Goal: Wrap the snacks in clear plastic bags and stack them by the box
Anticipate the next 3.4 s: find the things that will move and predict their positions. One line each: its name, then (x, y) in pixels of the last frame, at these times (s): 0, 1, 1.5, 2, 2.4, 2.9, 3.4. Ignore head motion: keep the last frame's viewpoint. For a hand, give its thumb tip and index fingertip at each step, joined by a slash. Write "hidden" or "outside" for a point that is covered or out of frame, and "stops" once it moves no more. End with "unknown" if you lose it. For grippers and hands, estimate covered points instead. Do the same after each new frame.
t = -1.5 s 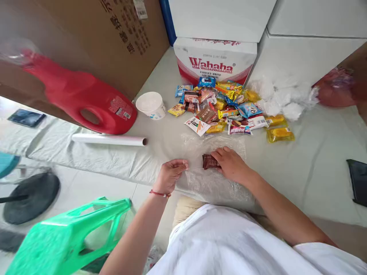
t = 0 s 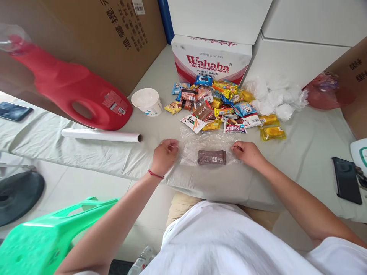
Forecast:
clear plastic bag: (208, 151) (203, 150) (203, 154) (201, 157) (197, 159) (203, 159) (214, 158)
left hand: (175, 146)/(177, 144) (210, 159)/(215, 154) (199, 156)/(206, 154) (184, 157)/(188, 162) (177, 157)/(175, 150) (199, 157)/(197, 159) (207, 158)/(205, 150)
right hand: (232, 148)/(233, 152) (215, 144)/(217, 147) (217, 162)/(207, 157) (217, 164)/(205, 166) (215, 169)/(210, 170) (207, 163)/(209, 166) (218, 178)/(217, 183)

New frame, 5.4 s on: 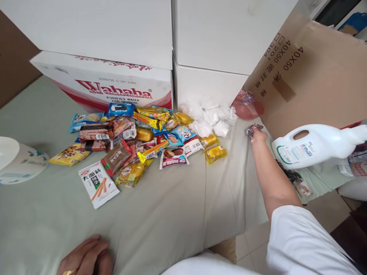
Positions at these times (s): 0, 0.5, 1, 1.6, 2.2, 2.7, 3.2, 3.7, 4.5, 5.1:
brown snack packet: (253, 131) (250, 119) (249, 114) (252, 116) stops
clear plastic bag: (202, 128) (202, 128) (202, 128) (199, 129) (155, 201) (159, 204) (153, 200) (156, 199) (117, 206) (85, 242)
white paper cup: (18, 161) (18, 161) (18, 161) (18, 161) (18, 161) (18, 161) (18, 161) (18, 161) (18, 161) outside
right hand: (253, 123)/(256, 126) (251, 115)/(253, 116) (252, 111)/(251, 112) (203, 133)/(203, 133) (161, 195)/(168, 194) (157, 203)/(161, 198) (153, 210)/(158, 203) (168, 196)/(172, 189) (174, 178)/(178, 174) outside

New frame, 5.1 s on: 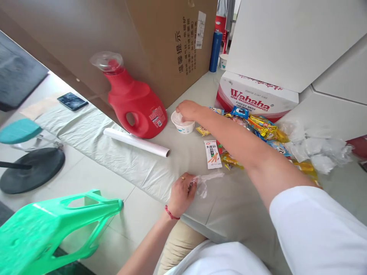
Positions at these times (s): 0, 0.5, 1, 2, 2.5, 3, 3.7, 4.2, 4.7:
clear plastic bag: (205, 183) (205, 184) (208, 180) (255, 243) (278, 231) (247, 212) (248, 206) (251, 196) (250, 194)
white paper cup: (183, 122) (188, 123) (203, 139) (266, 207) outside outside stops
crumpled clear plastic wad: (178, 118) hidden hidden (332, 151) hidden hidden hidden hidden hidden
left hand: (195, 181)/(197, 182) (192, 183)/(196, 182) (196, 179)/(203, 180) (244, 219)/(251, 225) (266, 216)/(265, 218) (239, 207)/(232, 208) (230, 191)/(226, 194) (243, 198)/(234, 177) (244, 201)/(247, 201)
right hand: (178, 113)/(182, 116) (187, 130)/(185, 126) unknown

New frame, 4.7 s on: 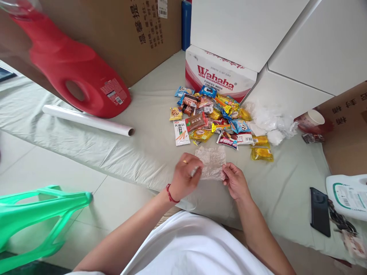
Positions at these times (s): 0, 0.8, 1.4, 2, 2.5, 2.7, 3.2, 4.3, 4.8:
clear plastic bag: (211, 163) (209, 159) (207, 157) (207, 157) (214, 163) (216, 165) (209, 156) (215, 173) (215, 171)
left hand: (201, 167)/(204, 166) (213, 172)/(214, 173) (211, 169)/(209, 171) (213, 170)/(210, 172) (217, 172)/(212, 171) (214, 171)/(211, 173) (210, 170)/(209, 172) (175, 149)/(171, 146) (178, 182)/(184, 182)
right hand: (222, 165)/(224, 172) (215, 174)/(220, 163) (223, 171)/(222, 174) (221, 172)/(219, 173) (218, 174)/(219, 177) (220, 172)/(221, 175) (217, 171)/(215, 174) (243, 176)/(244, 177) (223, 184)/(222, 182)

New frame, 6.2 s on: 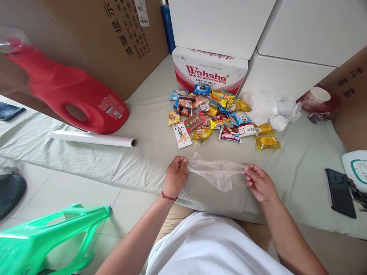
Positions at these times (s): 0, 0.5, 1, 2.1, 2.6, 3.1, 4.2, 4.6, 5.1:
clear plastic bag: (216, 171) (212, 166) (217, 157) (226, 161) (227, 160) (228, 159) (229, 186) (229, 190) (225, 189)
left hand: (188, 159)/(186, 163) (176, 161)/(169, 158) (203, 176)/(215, 167) (212, 147)/(219, 144) (210, 148)/(219, 135) (208, 157)/(211, 160) (193, 187)/(193, 189) (186, 192)/(197, 180) (183, 195)/(189, 183)
right hand: (244, 168)/(246, 169) (244, 170)/(246, 173) (239, 171)/(241, 174) (242, 172)/(245, 174) (244, 171)/(245, 173) (250, 172)/(252, 173) (251, 172)/(253, 173) (243, 153)/(243, 159) (222, 153)/(223, 156)

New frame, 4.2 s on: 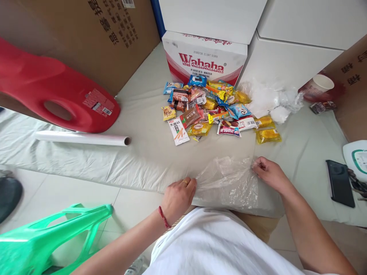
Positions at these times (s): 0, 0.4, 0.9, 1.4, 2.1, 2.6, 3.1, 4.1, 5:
clear plastic bag: (229, 182) (230, 186) (226, 186) (227, 182) (212, 175) (213, 173) (213, 176) (215, 176) (214, 172)
left hand: (193, 185)/(193, 187) (186, 189)/(197, 178) (183, 193)/(189, 180) (184, 193)/(188, 182) (171, 205)/(173, 196) (181, 151)/(183, 153) (187, 150)/(193, 149) (203, 160)/(204, 147) (193, 156)/(194, 142)
right hand: (252, 167)/(255, 168) (244, 149)/(244, 155) (222, 149)/(223, 152) (223, 147)/(218, 150) (186, 146)/(180, 137) (177, 161)/(174, 158) (175, 177)/(168, 170) (222, 156)/(220, 144) (195, 121)/(183, 114)

